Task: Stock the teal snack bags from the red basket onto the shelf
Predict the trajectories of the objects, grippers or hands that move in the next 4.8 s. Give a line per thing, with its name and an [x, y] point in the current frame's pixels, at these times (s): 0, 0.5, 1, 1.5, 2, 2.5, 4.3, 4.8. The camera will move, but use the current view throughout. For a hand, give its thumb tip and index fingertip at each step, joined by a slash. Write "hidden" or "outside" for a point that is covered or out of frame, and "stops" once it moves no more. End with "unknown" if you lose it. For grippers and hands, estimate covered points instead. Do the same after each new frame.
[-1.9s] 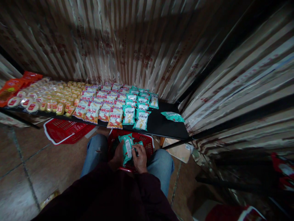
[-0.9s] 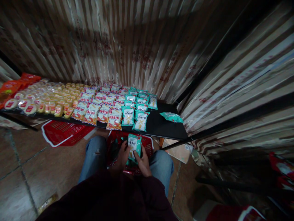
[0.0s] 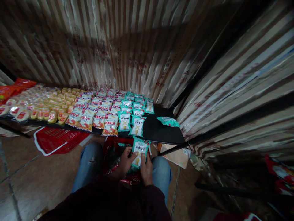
teal snack bag: [140, 153] [147, 147] [153, 137] [155, 131] [155, 124] [154, 119] [152, 110] [149, 109]
left hand: [138, 152]/[134, 151] [144, 151]/[141, 145] [148, 143]/[146, 137] [153, 143]/[149, 131] [155, 135]/[152, 128] [155, 127]/[151, 122] [158, 123]/[155, 116] [149, 121]/[150, 111]
right hand: [143, 154]/[140, 152] [153, 148]/[147, 149] unknown

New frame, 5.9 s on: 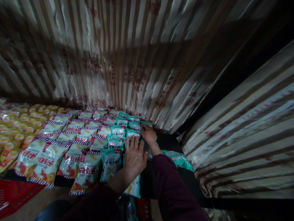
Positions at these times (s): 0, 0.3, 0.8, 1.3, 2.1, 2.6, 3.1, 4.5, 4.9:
teal snack bag: [132, 180] [132, 180] [132, 180] [135, 177] [139, 172] outside outside [134, 170] [133, 168]
left hand: [147, 152]/[144, 141] [146, 152]/[142, 140] [144, 151]/[142, 140] [144, 165]/[143, 152] [142, 178]/[143, 163] [142, 215]/[146, 194] [123, 212]/[131, 190] [135, 178]/[141, 166] [133, 177]/[140, 164]
right hand: [142, 128]/[142, 125] [142, 128]/[143, 125] [142, 126]/[142, 125] [149, 145]/[152, 138] [147, 148]/[152, 140] [156, 173]/[155, 162] [138, 190]/[136, 179] [142, 166]/[137, 157] [141, 163]/[137, 154]

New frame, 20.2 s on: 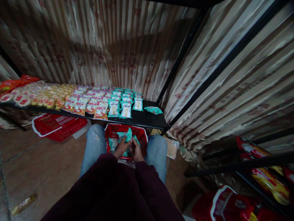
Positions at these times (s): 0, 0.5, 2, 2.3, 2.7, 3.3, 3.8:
teal snack bag: [129, 136] [129, 138] [124, 138] [124, 139] [127, 139] [127, 137] [122, 140]
left hand: [131, 142]/[127, 137] [126, 141]/[125, 138] [123, 137]/[121, 139] [124, 138]/[122, 139] [124, 139]/[122, 139] [125, 138]/[124, 138] [126, 139]/[125, 139]

